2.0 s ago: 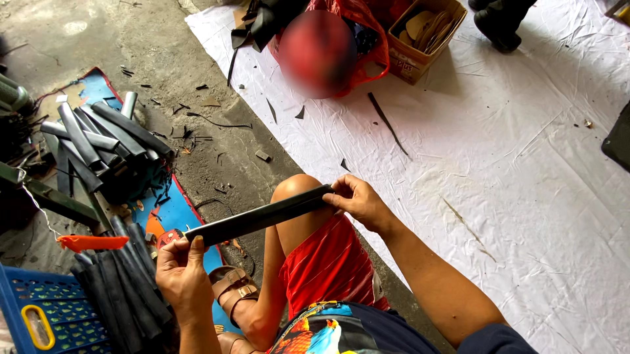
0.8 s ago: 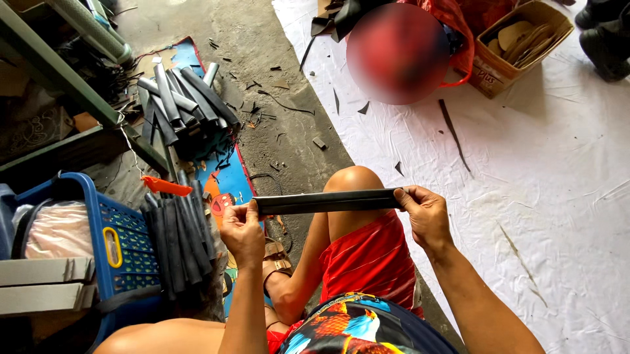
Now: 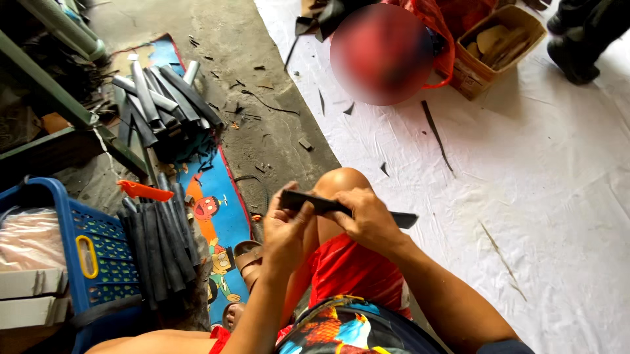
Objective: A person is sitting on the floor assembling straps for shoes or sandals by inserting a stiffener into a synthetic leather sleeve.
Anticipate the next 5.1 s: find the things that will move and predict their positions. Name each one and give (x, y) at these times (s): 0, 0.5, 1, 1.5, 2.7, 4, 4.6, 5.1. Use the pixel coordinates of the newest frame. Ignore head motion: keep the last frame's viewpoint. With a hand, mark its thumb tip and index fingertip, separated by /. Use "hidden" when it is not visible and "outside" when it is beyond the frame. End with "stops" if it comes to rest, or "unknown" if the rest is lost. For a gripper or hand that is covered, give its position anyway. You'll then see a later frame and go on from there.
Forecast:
black stiffened leather strap: (346, 209) (266, 261) (164, 99) (172, 90) stops
black leather sleeve: hidden hidden hidden hidden (166, 189) (159, 189) (153, 177) (195, 224)
orange fabric piece on a wire: (146, 192) (146, 192) (146, 192) (131, 207) (169, 191) (167, 194) (163, 188) (149, 169)
left hand: (309, 205)/(295, 188) (162, 207)/(164, 208) (115, 227)/(113, 229) (84, 224)/(84, 226) (155, 186)/(138, 178) (128, 188)/(123, 175) (126, 182)/(125, 178) (144, 169)/(138, 174)
right hand: (326, 214)/(329, 205) (280, 269)/(285, 278) (137, 119)/(153, 124) (158, 236)/(167, 232) (149, 196)/(150, 190) (133, 188)/(140, 189) (124, 172)/(137, 174) (168, 208)/(173, 210)

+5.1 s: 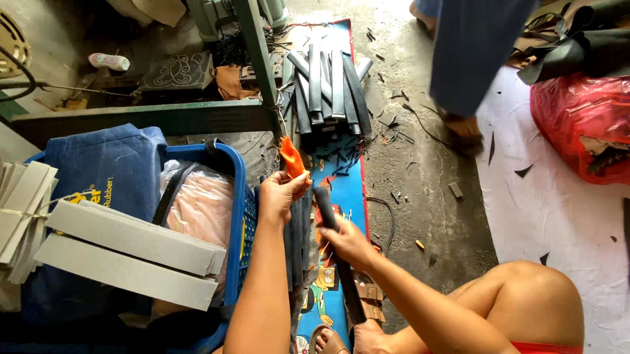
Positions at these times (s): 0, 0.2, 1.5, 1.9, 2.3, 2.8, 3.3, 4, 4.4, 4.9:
black leather sleeve: (340, 254) (329, 263) (293, 139) (291, 143) (288, 145) (293, 144) stops
orange fabric piece on a wire: (293, 160) (296, 159) (302, 179) (298, 188) (296, 184) (317, 210) (311, 225) (311, 219) (310, 219) (309, 211)
left hand: (308, 173)/(298, 174) (311, 172)/(299, 173) (301, 127)/(303, 138) (308, 181)/(296, 182) (316, 190)/(295, 191) (301, 178)/(310, 192) (309, 195)/(308, 189) (304, 190)/(310, 187) (310, 191)/(313, 194) (313, 198)/(311, 187)
right hand: (321, 226)/(320, 227) (310, 232)/(309, 234) (302, 146)/(300, 167) (284, 149)/(287, 152) (282, 154)/(286, 160) (324, 233)/(323, 233) (329, 241)/(332, 233) (313, 239)/(311, 237) (315, 223)/(315, 211) (313, 191)/(307, 202)

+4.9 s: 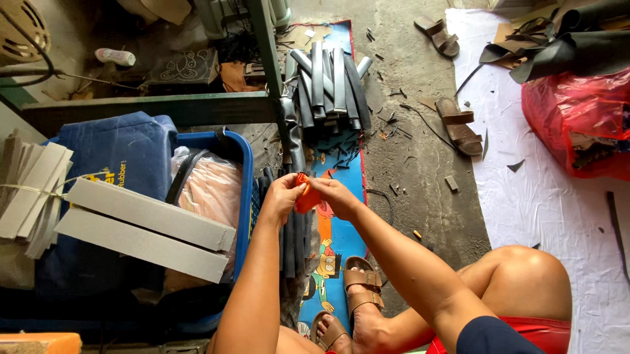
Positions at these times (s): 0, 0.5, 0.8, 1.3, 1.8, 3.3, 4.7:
orange fabric piece on a wire: (306, 195) (319, 200) (309, 195) (309, 201) (306, 198) (302, 203) (310, 199)
gray stiffener strip: (149, 214) (149, 214) (149, 214) (138, 209) (321, 160) (313, 223) (317, 234)
left hand: (310, 183)/(309, 173) (309, 178)/(302, 172) (312, 184)/(305, 174) (312, 183)/(303, 172) (313, 185)/(306, 173) (304, 182)/(306, 177) (305, 183)/(301, 185)
right hand: (310, 176)/(305, 187) (313, 195)/(320, 188) (224, 211)/(230, 197) (161, 229)/(160, 205) (326, 160)/(320, 143) (303, 190)/(312, 190) (314, 184)/(311, 187)

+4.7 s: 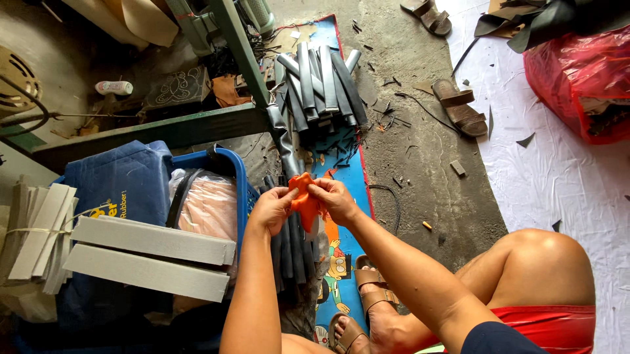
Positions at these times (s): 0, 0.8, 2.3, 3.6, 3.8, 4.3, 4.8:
black leather sleeve: (282, 142) (283, 142) (284, 143) (281, 150) (281, 151) (278, 158) (284, 191)
orange fabric piece on a wire: (306, 201) (312, 200) (304, 205) (306, 239) (306, 245) (302, 260) (299, 253)
gray stiffener strip: (317, 234) (321, 236) (325, 248) (320, 275) (322, 272) (308, 282) (295, 289)
left hand: (298, 185)/(296, 187) (300, 189)/(301, 187) (305, 188)/(297, 188) (299, 201)/(300, 203) (297, 200)/(301, 206) (291, 209)/(292, 218) (301, 248)/(300, 245)
right hand: (306, 185)/(304, 189) (316, 201)/(318, 200) (305, 203)/(311, 188) (312, 230)/(314, 240) (307, 174)/(300, 187) (267, 176)/(267, 179) (287, 206)/(288, 213)

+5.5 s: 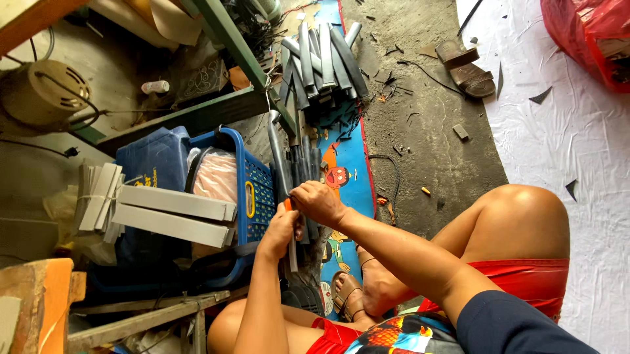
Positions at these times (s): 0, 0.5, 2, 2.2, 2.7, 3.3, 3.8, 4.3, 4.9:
black leather sleeve: (281, 160) (285, 176) (291, 208) (293, 209) (295, 206) (301, 204) (303, 206) (314, 207) (319, 207)
orange fabric piece on a wire: (287, 205) hidden (270, 158) (270, 159) hidden hidden (284, 156) (293, 155) (295, 155)
left hand: (296, 210)/(298, 210) (295, 220)/(299, 231) (304, 265)/(302, 255) (306, 263)/(307, 255) (307, 245)/(305, 248) (304, 248)/(314, 255) (314, 244)/(316, 251) (312, 197)/(306, 200) (310, 168)/(312, 175)
right hand: (291, 196)/(291, 195) (298, 219)/(304, 220) (311, 266)/(315, 265) (310, 265)/(316, 264) (318, 261)/(320, 260) (310, 252)/(312, 249) (309, 234)/(313, 234) (321, 216)/(321, 229) (317, 202)/(324, 214)

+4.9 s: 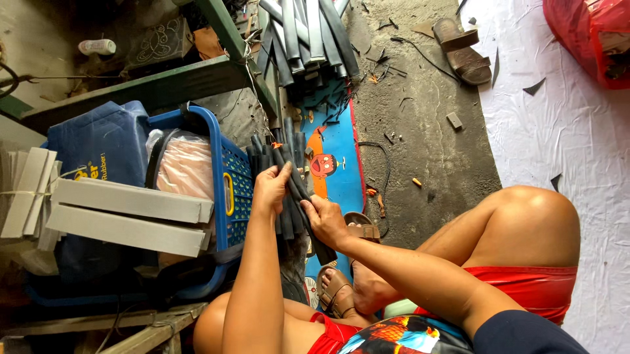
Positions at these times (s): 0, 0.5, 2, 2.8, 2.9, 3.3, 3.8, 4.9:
black leather sleeve: (304, 205) (310, 205) (306, 195) (302, 196) (302, 196) (302, 197) (310, 199) (435, 235)
orange fabric piece on a wire: (277, 146) (279, 147) (270, 156) (276, 163) (277, 161) (269, 163) (267, 158) (294, 191)
left hand: (295, 161)/(296, 168) (291, 151)/(290, 158) (327, 207)/(316, 206) (332, 233)/(325, 233) (331, 234)/(325, 234) (330, 234)/(326, 235) (301, 158)/(303, 168) (457, 240)/(443, 231)
right hand: (303, 199)/(309, 212) (296, 188)/(300, 201) (323, 232)/(326, 238) (327, 245)/(328, 247) (328, 240)/(329, 246) (331, 233)/(326, 249) (330, 255)/(328, 254) (427, 298)/(421, 285)

